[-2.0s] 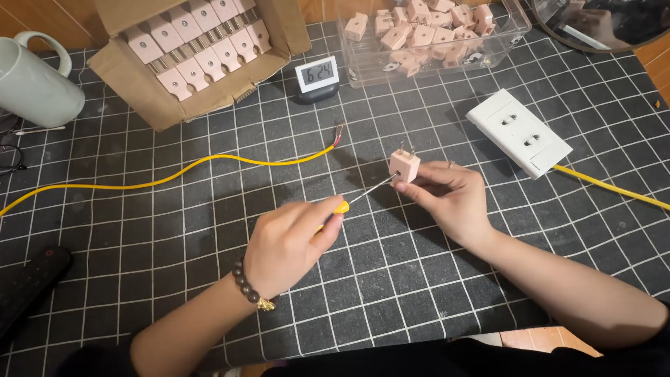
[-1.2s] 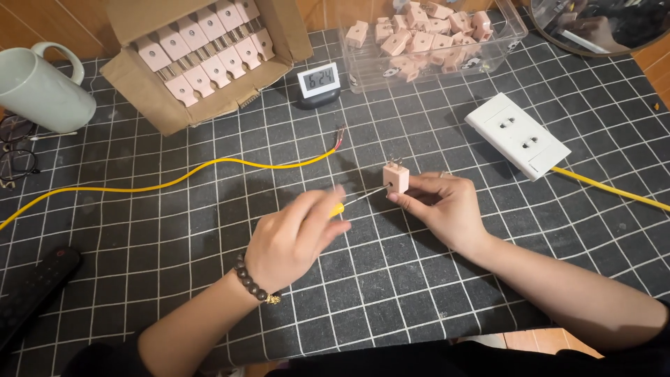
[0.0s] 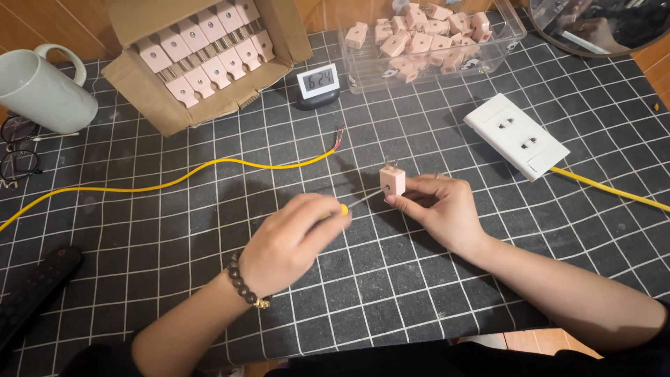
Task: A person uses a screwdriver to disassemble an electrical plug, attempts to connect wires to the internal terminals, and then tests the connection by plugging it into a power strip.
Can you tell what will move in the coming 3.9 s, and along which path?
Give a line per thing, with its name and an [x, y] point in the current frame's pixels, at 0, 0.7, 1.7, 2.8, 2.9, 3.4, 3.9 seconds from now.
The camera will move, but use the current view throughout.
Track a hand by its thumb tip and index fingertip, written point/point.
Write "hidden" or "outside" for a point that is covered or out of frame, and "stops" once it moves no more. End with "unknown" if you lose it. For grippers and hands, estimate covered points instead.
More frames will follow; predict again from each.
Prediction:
pink two-prong plug: [393, 181] [393, 180] [413, 164] [434, 141] [432, 146] [425, 157] [420, 161]
left hand: [340, 217]/[351, 210] [337, 221]/[341, 201] [340, 228]/[347, 221] [342, 226]/[351, 210] [336, 219]/[352, 209] [334, 218]/[356, 235] [334, 218]/[360, 233]
right hand: [387, 199]/[392, 182] [388, 200]/[392, 183] [409, 180]/[401, 164] [428, 156]/[423, 141] [422, 162]/[419, 145] [412, 176]/[410, 159] [413, 182]/[425, 156]

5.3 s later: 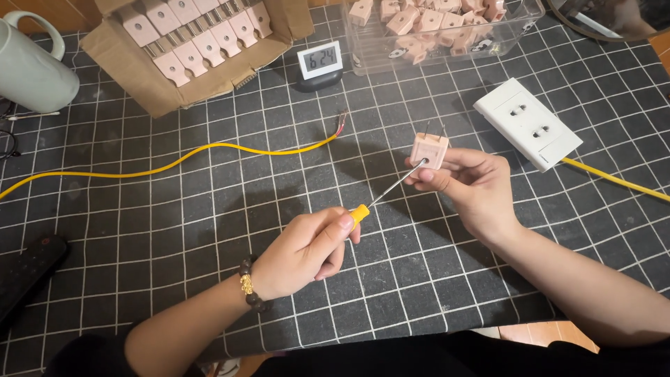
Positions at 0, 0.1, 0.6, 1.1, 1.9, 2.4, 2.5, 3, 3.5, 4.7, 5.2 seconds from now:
yellow and blue screwdriver: [360, 213] [360, 213] [353, 209] [352, 213] [358, 221] [359, 211] [357, 208] [349, 199] [350, 209] [348, 209] [350, 196]
pink two-prong plug: [429, 152] [429, 153] [421, 162] [421, 165] [426, 179] [401, 183] [402, 175] [424, 150] [425, 152] [425, 165] [416, 157]
left hand: [344, 218]/[359, 245] [344, 218]/[358, 245] [343, 227]/[349, 200] [342, 210]/[369, 226] [349, 218]/[373, 243] [333, 222]/[347, 207] [338, 220]/[350, 201] [345, 216]/[352, 193] [348, 222]/[354, 203] [346, 224]/[348, 202] [350, 210]/[349, 187]
right hand: [418, 171]/[418, 153] [417, 172]/[418, 151] [416, 183]/[428, 157] [416, 185]/[428, 158] [422, 198]/[433, 170] [401, 200]/[404, 181] [406, 195]/[406, 176] [419, 168]/[412, 153] [418, 172]/[415, 155] [426, 187]/[434, 162] [414, 176]/[421, 150]

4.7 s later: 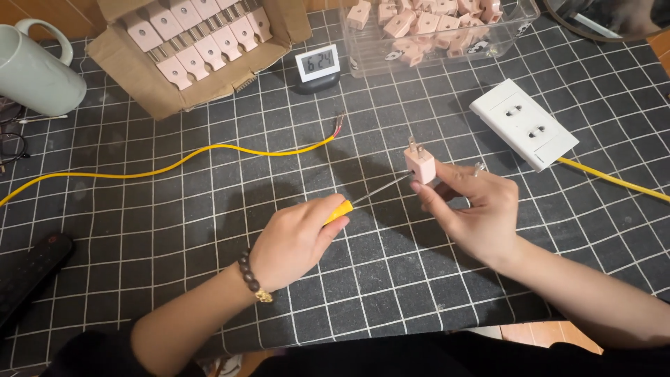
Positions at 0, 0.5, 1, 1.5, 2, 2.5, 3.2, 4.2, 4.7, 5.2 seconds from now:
yellow and blue screwdriver: [344, 207] [346, 195] [337, 189] [334, 190] [333, 185] [333, 194] stops
pink two-prong plug: [420, 164] [411, 157] [408, 157] [409, 163] [405, 166] [405, 167] [402, 181] hidden hidden hidden
left hand: [342, 222]/[344, 201] [347, 209]/[346, 186] [333, 198]/[341, 178] [313, 185]/[330, 176] [325, 192]/[336, 187] [314, 188]/[329, 184] [339, 201]/[339, 179] [195, 66]/[192, 74] [191, 53]/[187, 60] [385, 4]/[374, 27]
right hand: [421, 187]/[429, 161] [409, 176]/[416, 150] [403, 177]/[411, 154] [401, 185]/[412, 161] [400, 188]/[412, 166] [399, 189]/[410, 168] [399, 202]/[397, 177] [394, 213]/[383, 194] [394, 212]/[383, 198] [396, 215]/[386, 204]

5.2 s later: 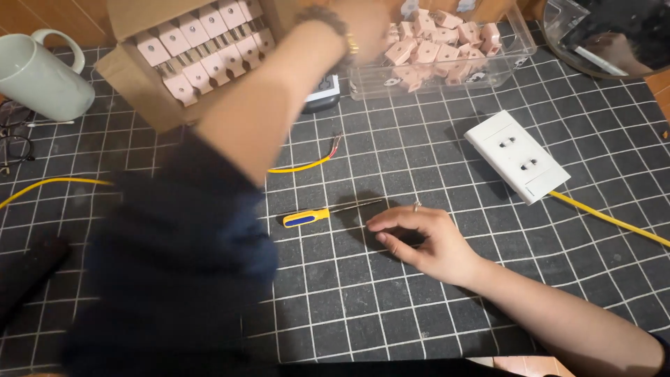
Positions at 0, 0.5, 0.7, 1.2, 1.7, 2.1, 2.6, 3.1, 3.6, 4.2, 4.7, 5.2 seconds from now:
yellow and blue screwdriver: [320, 214] [320, 214] [320, 214] [320, 214] [318, 186] [335, 216] [321, 213] [332, 213] [315, 206] [334, 228] [332, 218] [329, 210]
pink two-prong plug: hidden hidden [411, 6] [407, 218] [392, 197] [400, 191] [401, 191] [402, 187] [401, 184] [408, 186] stops
left hand: [381, 35]/[370, 56] [437, 27]/[402, 71] [435, 20]/[398, 60] [364, 256]/[374, 217] [309, 190]/[318, 175] [324, 222]/[336, 215] [314, 217]/[333, 214] [324, 210]/[340, 224] [315, 204]/[318, 187] [325, 240]/[329, 226] [322, 226]/[338, 224] [317, 222]/[338, 214]
right hand: [379, 241]/[370, 229] [381, 236]/[372, 229] [384, 230]/[375, 219] [402, 197]/[371, 205] [409, 197]/[381, 168] [416, 198]/[387, 167] [416, 199]/[386, 172] [401, 202]/[393, 160] [408, 190]/[389, 161] [422, 189]/[391, 160] [420, 197]/[390, 166] [411, 197]/[400, 159]

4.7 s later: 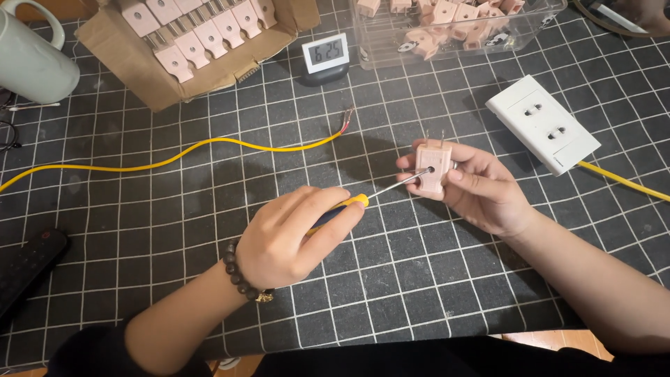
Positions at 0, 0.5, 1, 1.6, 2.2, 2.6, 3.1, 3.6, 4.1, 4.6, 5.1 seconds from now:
yellow and blue screwdriver: [360, 200] [354, 192] [345, 178] [342, 178] [340, 183] [340, 182] [341, 176] [341, 182] [344, 178] [345, 184] [338, 179]
left hand: [349, 210]/[367, 207] [341, 205]/[365, 196] [331, 177]/[348, 167] [336, 186]/[343, 150] [334, 179]/[342, 160] [341, 185]/[343, 160] [338, 183]/[345, 157] [326, 171]/[341, 169] [343, 189]/[350, 162] [343, 193]/[349, 170] [337, 187]/[342, 168]
right hand: [451, 173]/[414, 141] [440, 174]/[424, 133] [426, 178]/[417, 138] [422, 176]/[414, 140] [418, 180]/[409, 145] [419, 179]/[410, 146] [423, 176]/[412, 143] [421, 177]/[413, 145] [424, 173]/[416, 142] [428, 172]/[425, 143] [423, 172]/[430, 144]

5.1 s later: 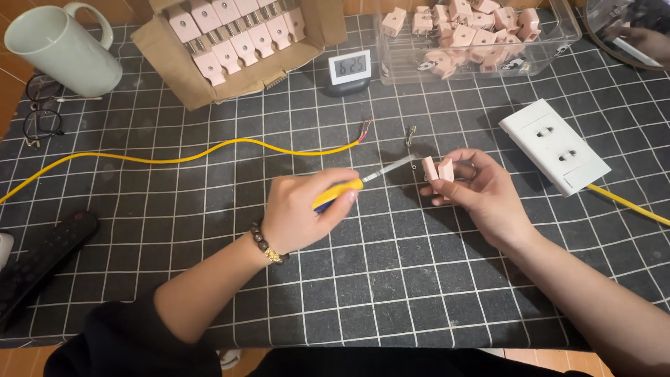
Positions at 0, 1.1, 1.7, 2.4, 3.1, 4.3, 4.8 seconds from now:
yellow and blue screwdriver: [355, 184] [212, 85] [230, 85] [259, 85] [343, 146] [359, 188] [365, 207]
pink two-prong plug: [438, 172] [438, 175] [437, 176] [431, 184] [409, 202] stops
pink plug casing half: [446, 170] [442, 173] [442, 172] [434, 183] [463, 147] stops
metal plug prong: hidden hidden hidden [428, 164] [428, 164] [445, 177] [453, 195]
left hand: [353, 192]/[359, 175] [226, 113]/[217, 86] [242, 108]/[232, 96] [256, 107]/[259, 93] [331, 167]/[349, 151] [352, 195]/[367, 177] [358, 212]/[377, 213]
right hand: [435, 185]/[443, 159] [432, 188]/[435, 162] [432, 188]/[436, 161] [425, 203]/[435, 168] [473, 143]/[474, 129] [454, 176]/[442, 163] [452, 195]/[449, 193]

